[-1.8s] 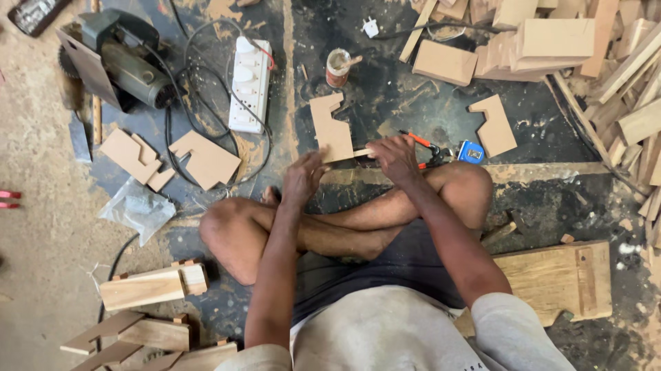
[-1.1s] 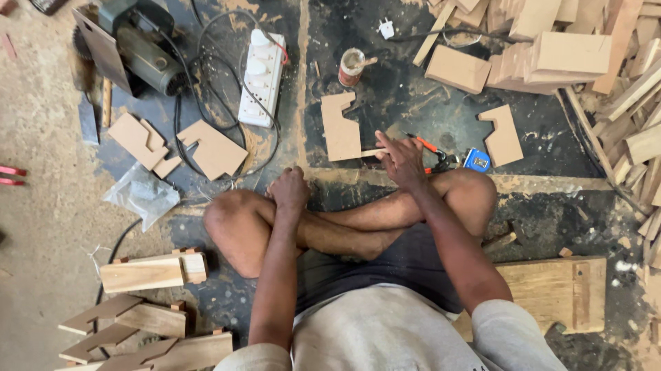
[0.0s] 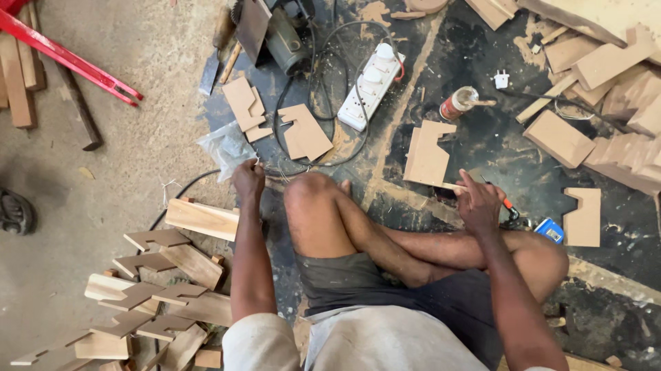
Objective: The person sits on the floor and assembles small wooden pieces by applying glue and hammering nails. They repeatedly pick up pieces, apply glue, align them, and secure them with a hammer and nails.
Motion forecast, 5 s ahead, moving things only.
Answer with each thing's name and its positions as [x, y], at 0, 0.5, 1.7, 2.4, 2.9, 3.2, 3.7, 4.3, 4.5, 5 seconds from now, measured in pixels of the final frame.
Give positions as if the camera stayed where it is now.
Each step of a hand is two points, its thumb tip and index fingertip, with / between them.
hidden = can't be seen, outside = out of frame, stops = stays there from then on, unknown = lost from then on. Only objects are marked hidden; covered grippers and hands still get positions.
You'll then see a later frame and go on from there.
hammer with wooden handle: [556, 322] [556, 322] [556, 322] [556, 322] [556, 322] [556, 323] [638, 307] [462, 197] [448, 192] [447, 189]
left hand: [258, 156]/[256, 150] [256, 148]/[256, 148] [393, 177]/[395, 175] [392, 181]/[397, 171] [391, 181]/[396, 172] [391, 180]/[395, 171] [399, 183]/[400, 175] [405, 183]/[404, 176] stops
right hand: [459, 191]/[462, 172] [459, 192]/[462, 173] [444, 194]/[460, 173] [556, 284]/[569, 284] [536, 310]/[558, 306] [515, 312]/[552, 331] [572, 315]/[608, 322] [438, 226]/[450, 199] [428, 222]/[439, 195] [429, 220]/[439, 194]

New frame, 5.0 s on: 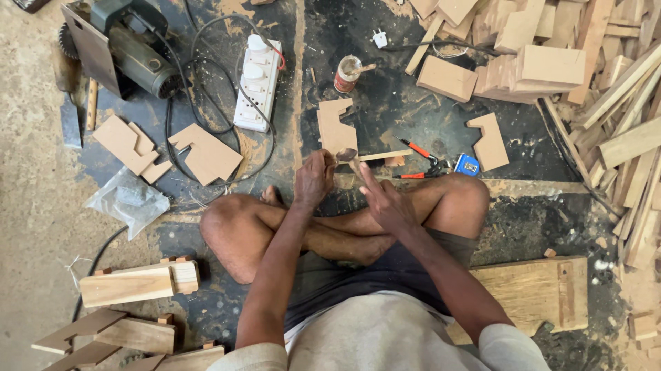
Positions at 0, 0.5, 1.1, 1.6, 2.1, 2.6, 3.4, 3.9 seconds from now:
hammer with wooden handle: [355, 165] [351, 170] [354, 169] [360, 168] [366, 173] [363, 166] [358, 154] [349, 141]
right hand: [363, 191]/[363, 164] [363, 192]/[361, 166] [363, 193]/[363, 167] [367, 192]/[369, 167] [364, 193]/[371, 168] [366, 190]/[371, 164] [337, 188]/[366, 152] [343, 173]/[358, 141]

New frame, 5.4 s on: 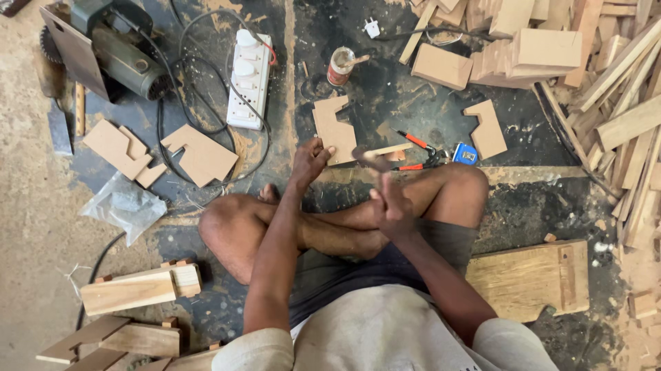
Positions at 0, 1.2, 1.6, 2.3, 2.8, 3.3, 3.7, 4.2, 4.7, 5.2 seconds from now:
wooden assembly with notched side panels: [339, 136] [340, 134] [339, 134] [339, 134] [339, 132] [339, 132] [340, 133] [355, 130] [390, 159] [411, 187]
hammer with wooden handle: [377, 170] [353, 163] [369, 166] [372, 170] [347, 163] [349, 171] [373, 170] [491, 234] [481, 233] [481, 233]
left hand: [333, 148]/[328, 152] [334, 146]/[324, 153] [335, 146]/[326, 153] [334, 146]/[323, 154] [334, 145]/[324, 153] [334, 146]/[323, 155] [334, 148]/[326, 155] [310, 155]/[315, 150] [342, 196]/[351, 181] [361, 217]/[369, 204]
right hand: [368, 191]/[376, 166] [360, 188]/[364, 164] [366, 188]/[372, 166] [365, 187]/[373, 166] [360, 190]/[360, 166] [359, 194]/[357, 171] [379, 199]/[386, 175] [491, 233]/[478, 237] [440, 207]/[484, 175] [407, 221]/[457, 163]

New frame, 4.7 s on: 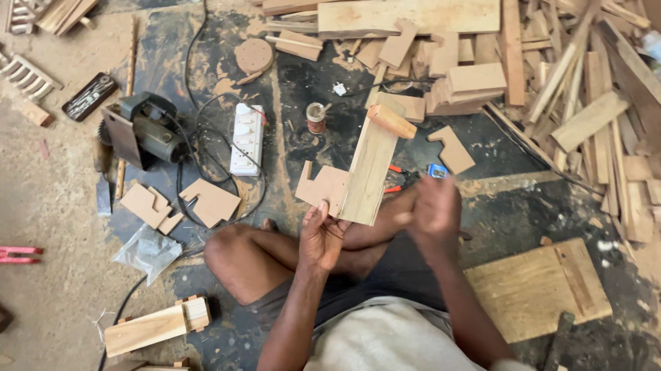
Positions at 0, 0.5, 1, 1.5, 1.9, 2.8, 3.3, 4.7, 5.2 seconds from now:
wooden assembly with notched side panels: [356, 173] [373, 189] [362, 182] [364, 190] [355, 205] [379, 217] [355, 221] [150, 311] [86, 317]
left hand: [321, 208]/[329, 197] [336, 221]/[343, 211] [315, 223]/[320, 211] [321, 228]/[327, 217] [330, 240]/[331, 219] [336, 253]/[326, 239] [318, 242]/[272, 212] [172, 284]/[166, 294] [93, 300]/[81, 307]
right hand: [409, 209]/[445, 180] [370, 214]/[409, 166] [374, 238]/[383, 181] [389, 200]/[385, 202] [363, 260]/[366, 188] [400, 249]/[384, 187] [374, 246]/[370, 193] [324, 224]/[327, 182] [328, 221]/[324, 193]

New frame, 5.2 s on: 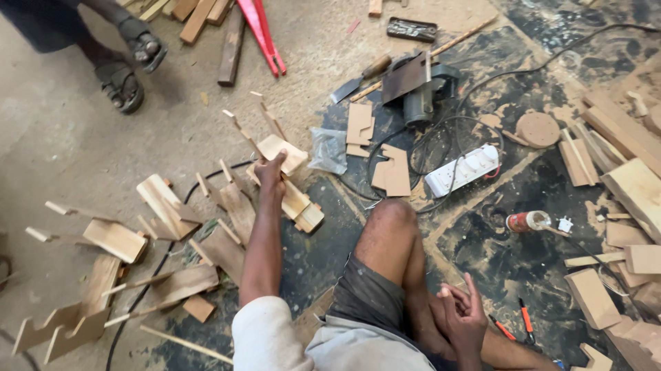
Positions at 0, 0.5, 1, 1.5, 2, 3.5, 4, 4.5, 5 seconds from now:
wooden assembly with notched side panels: [271, 146] [280, 129] [284, 141] stops
wooden plank with small cross block: [286, 196] [286, 196] [278, 185] [278, 186] [325, 160] [480, 262] [480, 259] [486, 262] [486, 263]
thin wooden glue stick: [555, 230] [555, 230] [555, 230] [555, 230] [555, 230] [555, 230] [555, 230] [556, 238] [544, 241]
small red glue can: [528, 222] [528, 222] [528, 222] [528, 222] [528, 222] [528, 222] [528, 222] [527, 234] [518, 242]
left hand: [285, 143]/[272, 137] [289, 136]/[280, 130] [296, 168]/[266, 161] [297, 184]/[254, 176] [339, 178]/[323, 155] [450, 262]/[437, 236] [444, 259]/[438, 235] [442, 257]/[447, 240] [442, 257]/[448, 240]
right hand: [447, 294]/[467, 275] [449, 302]/[465, 287] [449, 302]/[461, 288] [449, 307]/[461, 293] [436, 290]/[446, 271] [514, 270]/[498, 269] [517, 270]/[516, 276] [542, 237]/[546, 233] [534, 241]/[540, 238]

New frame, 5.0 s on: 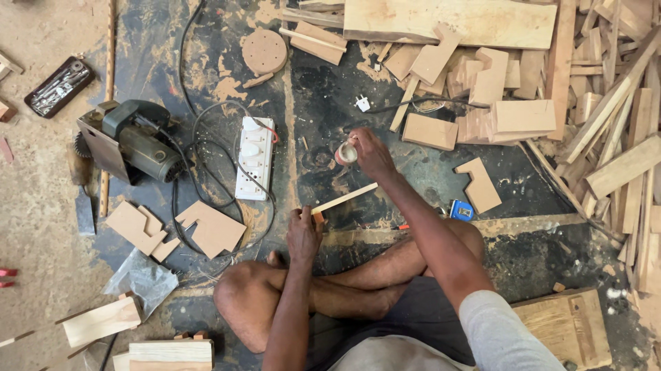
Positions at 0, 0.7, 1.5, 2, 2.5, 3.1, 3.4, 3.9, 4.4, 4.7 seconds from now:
thin wooden glue stick: [352, 144] [369, 145] [403, 181] [399, 197] [405, 195] [406, 198] [405, 199] [407, 198] [396, 163] [372, 155]
right hand: [353, 140]/[353, 134] [375, 137]/[374, 137] [424, 174]/[429, 174] [414, 191]/[419, 190] [418, 192]/[426, 191] [419, 199]/[428, 197] [418, 200]/[427, 197] [419, 202]/[429, 199] [403, 166]/[414, 161] [367, 158]/[377, 142]

